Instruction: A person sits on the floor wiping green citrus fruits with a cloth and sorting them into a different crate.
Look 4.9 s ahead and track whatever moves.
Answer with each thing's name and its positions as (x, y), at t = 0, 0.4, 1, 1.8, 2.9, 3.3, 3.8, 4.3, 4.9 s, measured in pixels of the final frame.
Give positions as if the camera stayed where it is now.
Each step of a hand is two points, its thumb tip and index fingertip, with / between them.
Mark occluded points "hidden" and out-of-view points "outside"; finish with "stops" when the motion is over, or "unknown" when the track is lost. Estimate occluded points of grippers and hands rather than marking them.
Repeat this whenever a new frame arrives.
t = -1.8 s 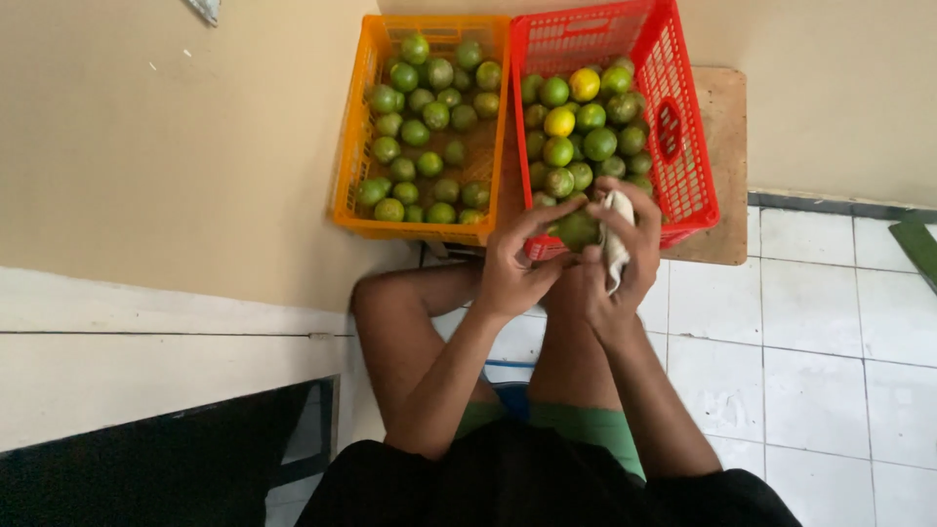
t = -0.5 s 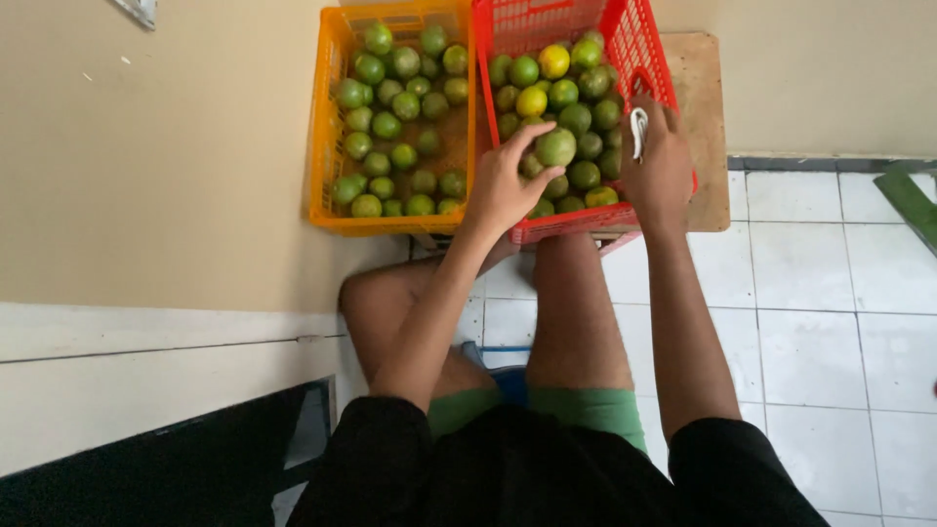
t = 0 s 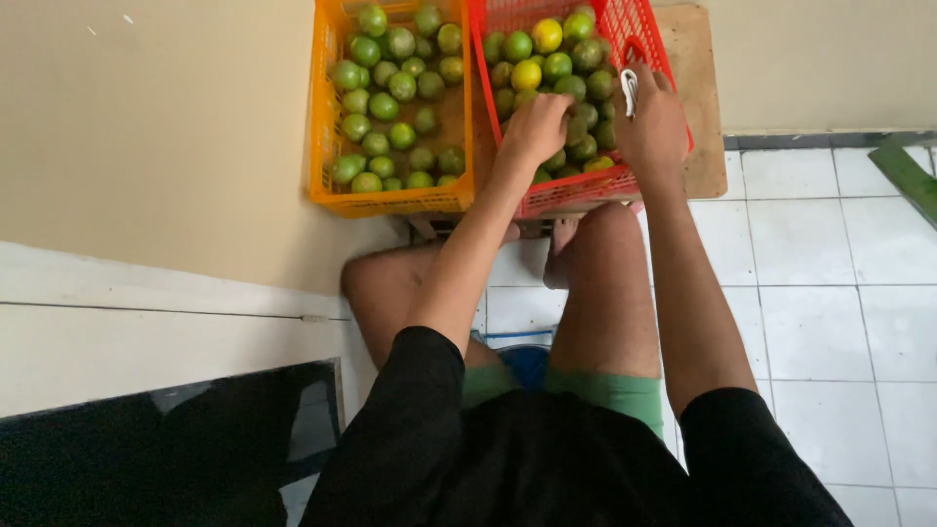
white cloth with black lettering: (628, 91) (624, 88) (607, 91) (595, 99) (608, 92) stops
bright green citrus fruit: (401, 135) (401, 135) (401, 135) (401, 135) (401, 135) (401, 135) (401, 135) (383, 135) (412, 109)
left hand: (559, 119)/(563, 113) (565, 114)/(564, 100) (564, 106)/(562, 106) (406, 153)/(369, 123) (387, 138)/(378, 122) (398, 145)/(381, 127) (397, 143)/(376, 129) (397, 149)/(370, 128) (437, 124)/(398, 99)
right hand: (619, 91)/(628, 66) (615, 88)/(624, 72) (598, 92)/(612, 94) (584, 104)/(599, 101) (597, 92)/(613, 97) stops

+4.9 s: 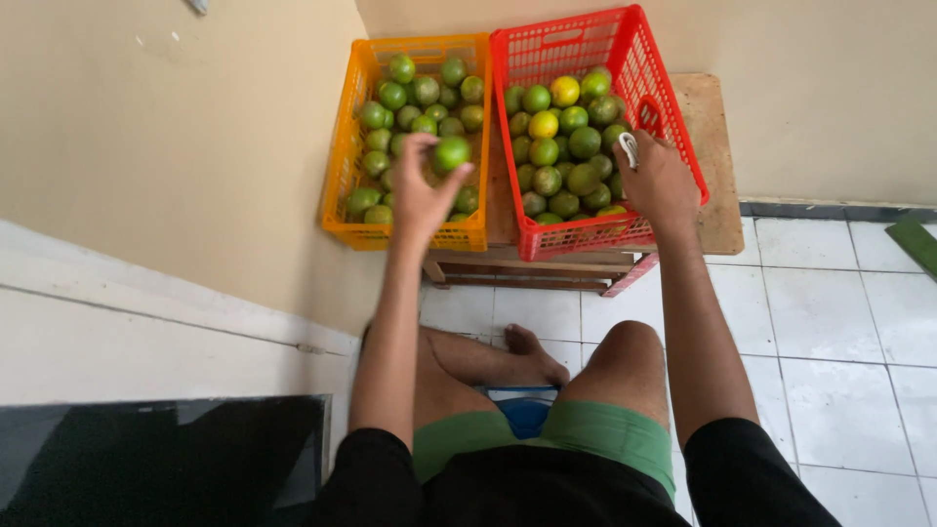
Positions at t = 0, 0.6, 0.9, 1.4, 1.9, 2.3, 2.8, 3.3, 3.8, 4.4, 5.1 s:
white cloth with black lettering: (628, 149) (629, 143) (605, 146) (610, 142) (613, 139) (589, 155) (588, 151) (589, 139) (588, 151) (596, 266) (609, 238)
bright green citrus fruit: (451, 152) (576, 158) (573, 158) (575, 162) (576, 160) (568, 160) (565, 159) (564, 159) (559, 156) (569, 248) (563, 247)
left hand: (471, 168)/(437, 145) (584, 177)/(573, 145) (574, 177)/(568, 147) (574, 180)/(572, 147) (579, 176)/(572, 144) (566, 177)/(558, 146) (563, 177)/(559, 145) (565, 175)/(556, 147) (565, 174)/(556, 136) (572, 260)/(575, 216) (566, 266)/(557, 215)
right hand: (619, 151)/(629, 151) (613, 138)/(610, 115) (587, 133)/(576, 120) (593, 128)/(582, 130) (607, 123)/(594, 138) (568, 160)/(571, 123) (571, 162)/(582, 110) (575, 142)/(571, 140) (570, 159)/(575, 117) (592, 271)/(587, 218) (640, 242)/(580, 204)

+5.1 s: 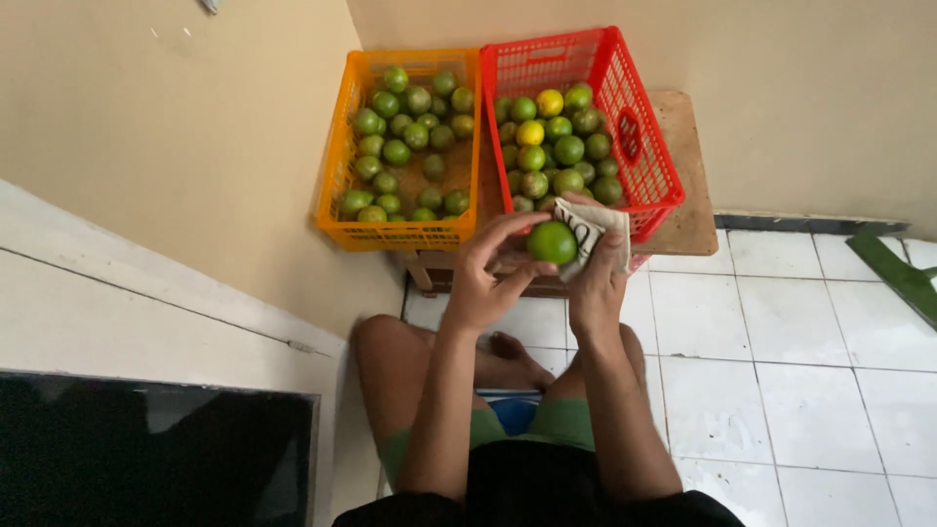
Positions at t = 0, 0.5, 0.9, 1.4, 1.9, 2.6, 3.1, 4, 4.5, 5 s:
white cloth with black lettering: (594, 234) (575, 255) (602, 248) (569, 254) (609, 239) (593, 236) (591, 230) (577, 249) (578, 248) (595, 241)
left hand: (554, 261)/(546, 212) (543, 261)/(549, 212) (558, 275)/(556, 230) (549, 263)/(544, 225) (563, 259)/(551, 212) (561, 261)/(549, 213) (557, 260)/(549, 206) (561, 264)/(551, 215) (564, 260)/(550, 209) (557, 260)/(533, 206)
right hand: (623, 237)/(568, 203) (544, 269)/(562, 222) (585, 258)/(576, 213) (532, 271)/(551, 216) (610, 251)/(597, 204) (567, 247)/(589, 194) (590, 247)/(574, 201) (563, 261)/(570, 210) (561, 263)/(566, 214) (584, 248)/(575, 211)

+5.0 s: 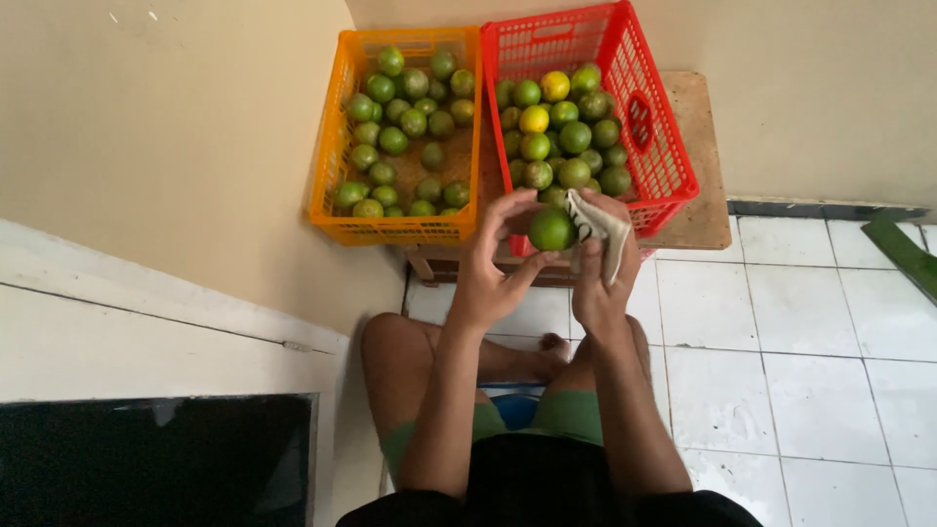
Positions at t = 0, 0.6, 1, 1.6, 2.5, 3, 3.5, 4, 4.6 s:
white cloth with black lettering: (602, 233) (599, 237) (581, 236) (596, 229) (601, 221) (596, 250) (608, 228) (590, 224) (592, 219)
left hand: (560, 252)/(536, 194) (562, 255)/(556, 210) (556, 255)/(549, 207) (563, 252)/(544, 204) (564, 257)/(545, 210) (567, 259)/(552, 211) (565, 254)/(536, 214) (557, 256)/(554, 209) (560, 257)/(541, 203)
right hand: (590, 241)/(581, 200) (587, 249)/(582, 200) (562, 244)/(570, 199) (586, 241)/(589, 190) (589, 232)/(581, 186) (572, 265)/(590, 200) (600, 238)/(595, 192) (579, 224)/(567, 191) (583, 225)/(572, 191)

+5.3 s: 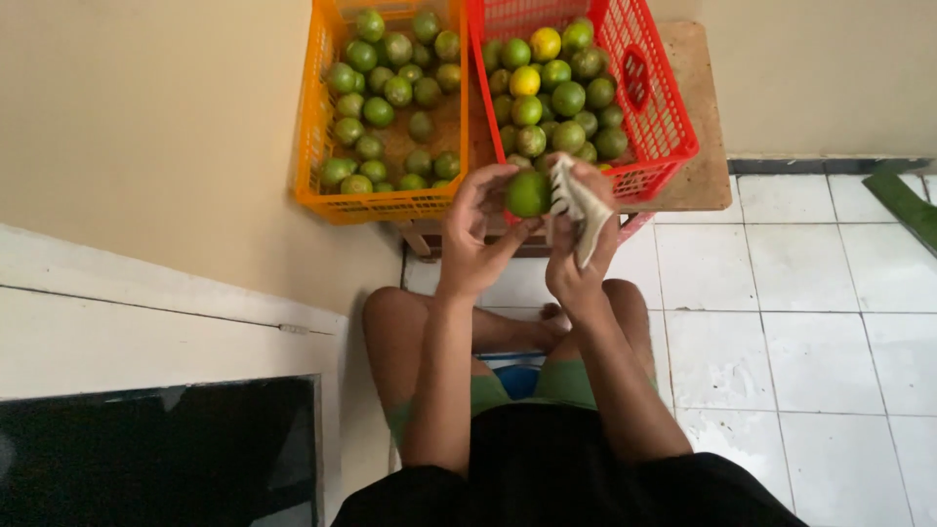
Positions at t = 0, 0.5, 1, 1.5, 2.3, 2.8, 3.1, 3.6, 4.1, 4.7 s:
white cloth with black lettering: (580, 206) (584, 189) (562, 184) (553, 228) (566, 209) (601, 195) (596, 188) (603, 207) (597, 199) (607, 212)
bright green citrus fruit: (529, 195) (533, 198) (523, 198) (519, 200) (543, 201) (532, 190) (551, 198) (554, 215) (553, 207) (559, 212)
left hand: (544, 222)/(516, 169) (548, 226)/(513, 184) (535, 223)/(508, 177) (534, 221)/(511, 188) (557, 231)/(537, 186) (544, 212)/(525, 161) (561, 223)/(538, 182) (569, 249)/(553, 189) (564, 232)/(557, 180) (556, 244)/(558, 186)
right hand: (555, 210)/(570, 164) (581, 185)/(583, 157) (552, 188)/(554, 156) (514, 219)/(527, 169) (546, 230)/(547, 165) (642, 201)/(614, 150) (605, 170)/(574, 150) (592, 207)/(578, 157) (580, 195)/(570, 152) (598, 209)/(597, 166)

